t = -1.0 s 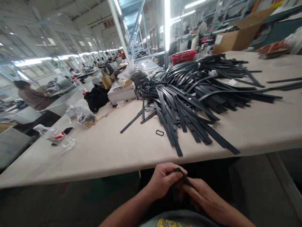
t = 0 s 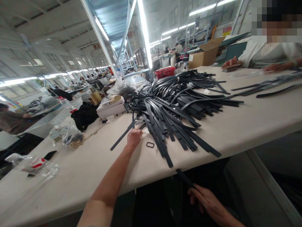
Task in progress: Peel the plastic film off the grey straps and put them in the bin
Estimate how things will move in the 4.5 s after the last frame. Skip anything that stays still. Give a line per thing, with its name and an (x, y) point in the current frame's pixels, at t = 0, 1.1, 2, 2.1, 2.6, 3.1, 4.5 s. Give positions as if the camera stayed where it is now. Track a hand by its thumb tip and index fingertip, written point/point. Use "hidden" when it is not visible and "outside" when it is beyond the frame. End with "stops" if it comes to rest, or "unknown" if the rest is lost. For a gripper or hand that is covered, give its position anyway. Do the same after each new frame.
dark grey strap: (191, 185) (161, 177) (168, 186) (171, 191) (179, 179) (187, 170) (166, 182)
clear plastic sleeve: (140, 126) (147, 180) (156, 184) (158, 185) (122, 163) (97, 119) (129, 160)
left hand: (142, 132)/(142, 136) (143, 203)/(141, 208) (159, 209)/(162, 211) (162, 209)/(166, 210) (122, 147)/(125, 156) (94, 140)/(101, 140) (154, 179)/(154, 181)
right hand: (190, 185)/(188, 195) (148, 178)/(154, 183) (159, 191)/(161, 196) (161, 194)/(164, 200) (169, 180)/(167, 187) (179, 169)/(172, 173) (156, 184)/(160, 195)

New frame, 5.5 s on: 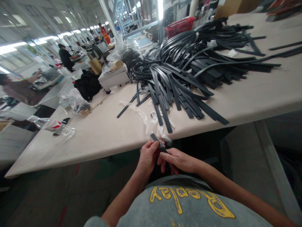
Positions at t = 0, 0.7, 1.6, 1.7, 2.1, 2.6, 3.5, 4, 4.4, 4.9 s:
dark grey strap: (163, 149) (172, 157) (166, 161) (163, 157) (151, 160) (152, 158) (146, 159) (151, 161) (151, 158) (146, 155)
clear plastic sleeve: (144, 119) (140, 132) (136, 140) (134, 140) (121, 151) (126, 146) (104, 160) (120, 146) (116, 144) (121, 143)
left hand: (157, 140)/(159, 142) (161, 149)/(164, 149) (168, 163)/(171, 160) (165, 162)/(168, 158) (154, 162)/(156, 158) (154, 160)/(157, 156) (138, 159)/(141, 157) (159, 167)/(163, 166) (146, 155)/(148, 156) (154, 160)/(156, 157)
right hand: (160, 154)/(162, 166) (178, 161)/(183, 172) (173, 164)/(180, 176) (167, 162)/(173, 172) (159, 163)/(165, 171) (162, 164)/(169, 171) (157, 166)/(165, 173) (165, 172)/(174, 178) (174, 175)/(165, 165) (160, 159)/(150, 164)

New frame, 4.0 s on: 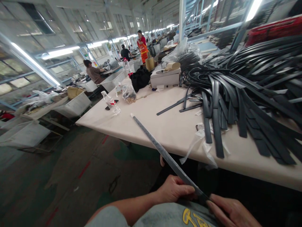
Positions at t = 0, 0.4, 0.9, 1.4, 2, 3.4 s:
dark grey strap: (182, 175) (187, 172) (184, 166) (173, 177) outside hidden
clear plastic sleeve: (155, 143) (154, 139) (161, 141) (168, 170) outside hidden
left hand: (194, 188)/(195, 190) (182, 166)/(182, 168) (192, 177)/(193, 175) (134, 119)/(139, 115) outside outside
right hand: (198, 198)/(207, 213) (216, 211)/(204, 190) (204, 182)/(190, 179) (233, 221)/outside outside unknown

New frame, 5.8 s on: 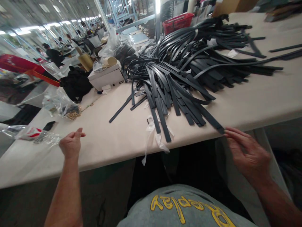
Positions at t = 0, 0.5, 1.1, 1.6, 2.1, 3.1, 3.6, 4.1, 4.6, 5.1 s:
dark grey strap: (159, 110) (159, 110) (159, 110) (159, 110) (159, 110) (157, 108) (166, 133) (184, 182) (149, 182) (141, 180)
clear plastic sleeve: (149, 139) (149, 136) (153, 156) (150, 157) (155, 156) (111, 166) (91, 170) (118, 169) (117, 169) (116, 172)
left hand: (81, 130)/(83, 134) (150, 137)/(149, 136) (153, 156)/(153, 154) (158, 176)/(159, 168) (163, 180)/(167, 179) unknown
right hand: (229, 138)/(224, 130) (174, 141)/(168, 139) (144, 139)/(145, 142) (142, 137)/(141, 140) (149, 134)/(146, 138) (162, 115)/(158, 117) unknown

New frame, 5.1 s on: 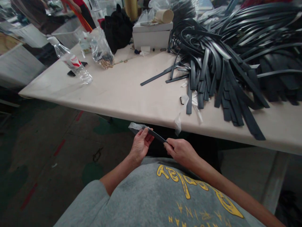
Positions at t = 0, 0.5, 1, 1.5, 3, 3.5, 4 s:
dark grey strap: (163, 141) (161, 141) (158, 140) (158, 138) (154, 141) (139, 159) (152, 155)
clear plastic sleeve: (137, 127) (143, 131) (144, 131) (147, 132) (148, 137) (125, 153) (147, 156)
left hand: (147, 128)/(146, 129) (154, 137)/(155, 138) (157, 139)/(158, 139) (155, 136)/(157, 135) (142, 132)/(149, 132) (91, 133)/(92, 129) (152, 140)/(156, 140)
right hand: (164, 143)/(167, 151) (164, 142)/(158, 133) (165, 141)/(159, 132) (163, 140)/(158, 130) (156, 139)/(154, 141) (172, 151)/(167, 157) (179, 128)/(173, 130)

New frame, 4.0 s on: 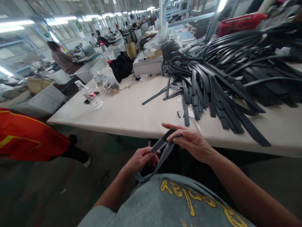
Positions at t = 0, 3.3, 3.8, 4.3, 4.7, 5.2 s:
clear plastic sleeve: (180, 119) (180, 136) (184, 135) (188, 146) (186, 136) (188, 143)
left hand: (155, 153)/(160, 154) (189, 152)/(185, 149) (185, 150)/(184, 150) (173, 145)/(173, 144) (185, 150)/(186, 152) (188, 159)/(184, 161)

